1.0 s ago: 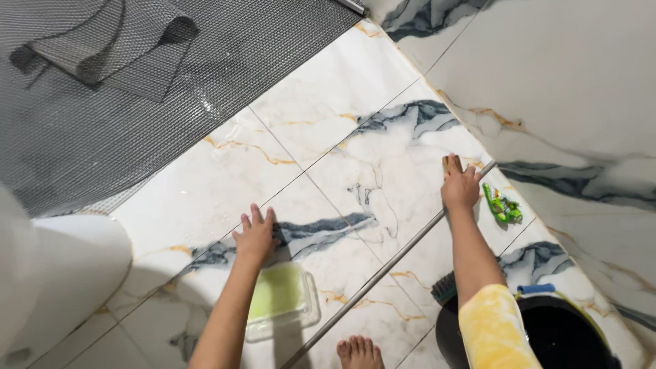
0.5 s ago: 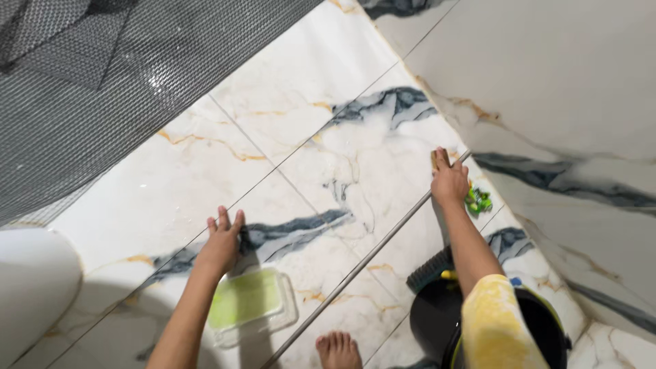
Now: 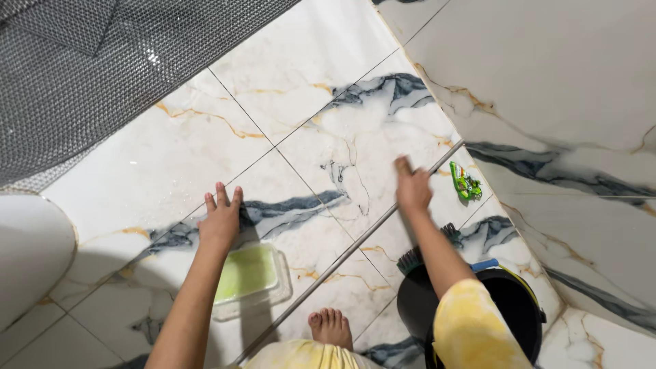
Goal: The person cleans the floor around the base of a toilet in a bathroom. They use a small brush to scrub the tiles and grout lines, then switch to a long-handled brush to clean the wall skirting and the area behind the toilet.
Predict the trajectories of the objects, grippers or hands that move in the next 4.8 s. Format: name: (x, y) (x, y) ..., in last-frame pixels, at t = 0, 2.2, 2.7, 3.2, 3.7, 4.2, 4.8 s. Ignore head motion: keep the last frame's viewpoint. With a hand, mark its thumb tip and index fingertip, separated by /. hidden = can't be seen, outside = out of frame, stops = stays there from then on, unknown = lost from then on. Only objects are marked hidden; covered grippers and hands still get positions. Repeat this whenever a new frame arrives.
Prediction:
small wooden scrub brush: (403, 167) (348, 50) (325, 82) (350, 169) (373, 228) (383, 208) (329, 199)
left hand: (230, 218)/(238, 193) (238, 222)/(240, 197) (234, 225)/(237, 198) (218, 227)/(224, 205) (184, 271)/(181, 236) (199, 282)/(184, 263) (166, 315)/(146, 300)
right hand: (394, 162)/(407, 178) (330, 54)/(333, 43) (315, 93)/(315, 71) (341, 178)/(348, 178) (367, 240)/(374, 220) (372, 216)/(382, 199) (325, 206)/(323, 188)

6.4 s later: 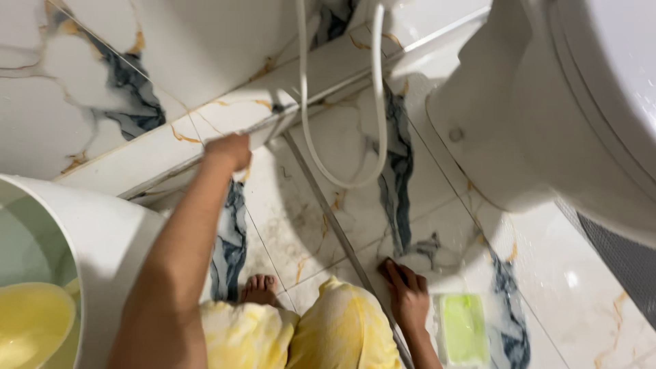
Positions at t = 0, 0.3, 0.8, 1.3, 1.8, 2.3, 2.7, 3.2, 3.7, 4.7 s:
small wooden scrub brush: (390, 272) (333, 181) (346, 208) (463, 310) (457, 312) (447, 275) (437, 242) (371, 109) outside outside
clear plastic tub of green cleaner: (461, 329) (461, 329) (461, 329) (461, 329) (434, 323) (441, 294) (437, 261) (428, 97) stops
left hand: (243, 153)/(243, 146) (271, 187)/(271, 181) (274, 184)/(273, 178) (272, 157)/(276, 153) (288, 158)/(289, 149) (303, 140)/(306, 133) (309, 117)/(310, 104) (271, 8)/outside outside outside
right hand: (390, 275)/(389, 256) (338, 194)/(334, 178) (349, 223)/(346, 205) (444, 310)/(468, 301) (448, 311)/(468, 307) (438, 283)/(457, 270) (432, 252)/(450, 237) (363, 116)/(383, 94) outside outside

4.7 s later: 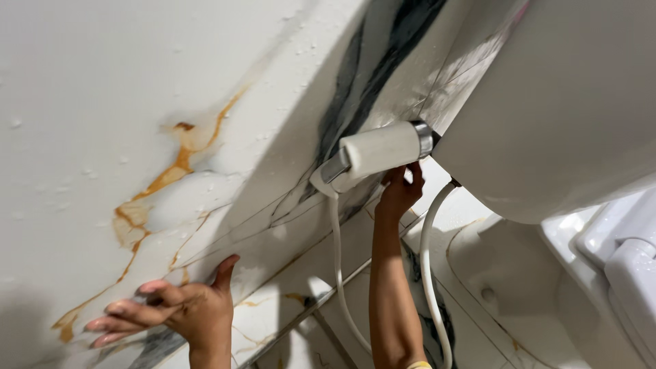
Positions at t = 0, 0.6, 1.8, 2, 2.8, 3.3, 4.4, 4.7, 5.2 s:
small wooden scrub brush: (395, 174) (372, 189) (371, 242) (275, 290) (322, 253) outside outside (312, 280) outside
left hand: (236, 262)/(143, 286) (226, 266)/(134, 293) (224, 282)/(190, 286) (224, 282)/(183, 289) outside outside outside outside outside
right hand: (399, 162)/(410, 152) (367, 194)/(381, 187) (365, 247)/(370, 234) (288, 306)/(279, 292) (322, 262)/(312, 256) outside outside (304, 290)/(292, 277) outside

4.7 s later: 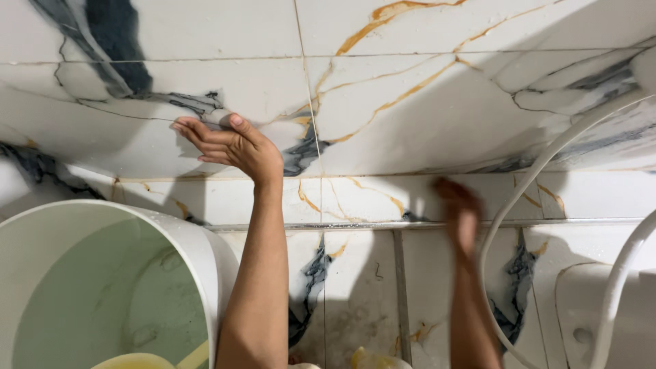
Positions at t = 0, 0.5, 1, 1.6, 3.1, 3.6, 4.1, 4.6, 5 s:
small wooden scrub brush: (446, 189) (301, 206) (349, 211) (423, 235) (439, 329) stops
left hand: (231, 119)/(183, 121) (236, 115)/(190, 119) (233, 121)/(188, 123) (237, 124)/(193, 127) outside outside outside outside outside
right hand: (436, 191)/(428, 180) (322, 216)/(313, 210) (359, 216)/(358, 215) (423, 249)/(418, 237) outside outside outside outside outside

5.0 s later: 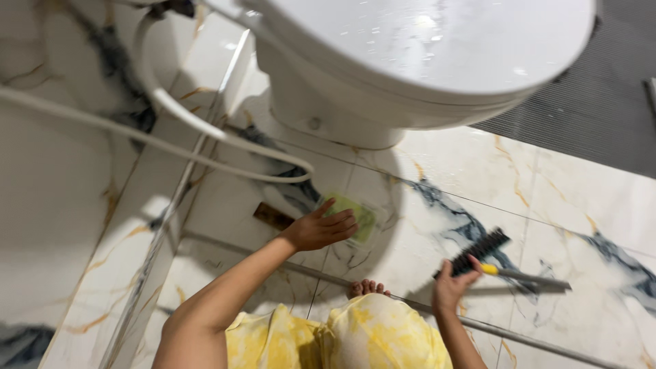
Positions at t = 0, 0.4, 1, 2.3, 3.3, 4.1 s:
clear plastic tub of green cleaner: (347, 218) (330, 213) (318, 215) (314, 200) (314, 125) (314, 125)
long-handled green brush: (475, 254) (390, 223) (384, 221) (384, 221) (393, 218) (173, 211)
left hand: (336, 230)/(353, 226) (271, 220)/(278, 210) (149, 219)/(149, 211) (138, 227)/(141, 215) (242, 184)/(248, 172) (275, 201)/(247, 210)
right hand: (447, 264)/(471, 260) (378, 232)/(398, 218) (355, 205)/(350, 200) (368, 200)/(361, 193) (440, 249)/(444, 238) (234, 202)/(223, 194)

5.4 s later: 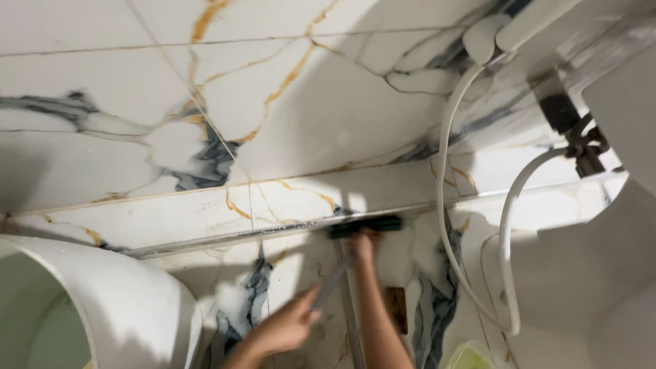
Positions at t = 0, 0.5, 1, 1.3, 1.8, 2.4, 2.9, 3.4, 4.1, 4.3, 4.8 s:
long-handled green brush: (365, 225) (405, 202) (427, 198) (362, 201) (437, 194) (397, 203) (322, 212) (412, 195) (428, 196) (349, 205) (414, 146)
left hand: (323, 308)/(325, 279) (345, 285)/(348, 261) (373, 277)/(379, 250) (309, 287)/(315, 257) (374, 267)/(382, 247) (338, 288)/(345, 265) (266, 304)/(272, 275) (347, 277)/(354, 255) (373, 275)/(379, 252) (291, 323)/(302, 279) (367, 212)/(370, 187)
right hand: (363, 218)/(357, 229) (394, 206)/(395, 206) (429, 201)/(426, 204) (361, 210)/(362, 210) (433, 202)/(435, 202) (393, 205)/(401, 200) (327, 223)/(332, 220) (411, 199)/(411, 199) (430, 187)/(427, 192) (360, 204)/(360, 205) (419, 144)/(419, 145)

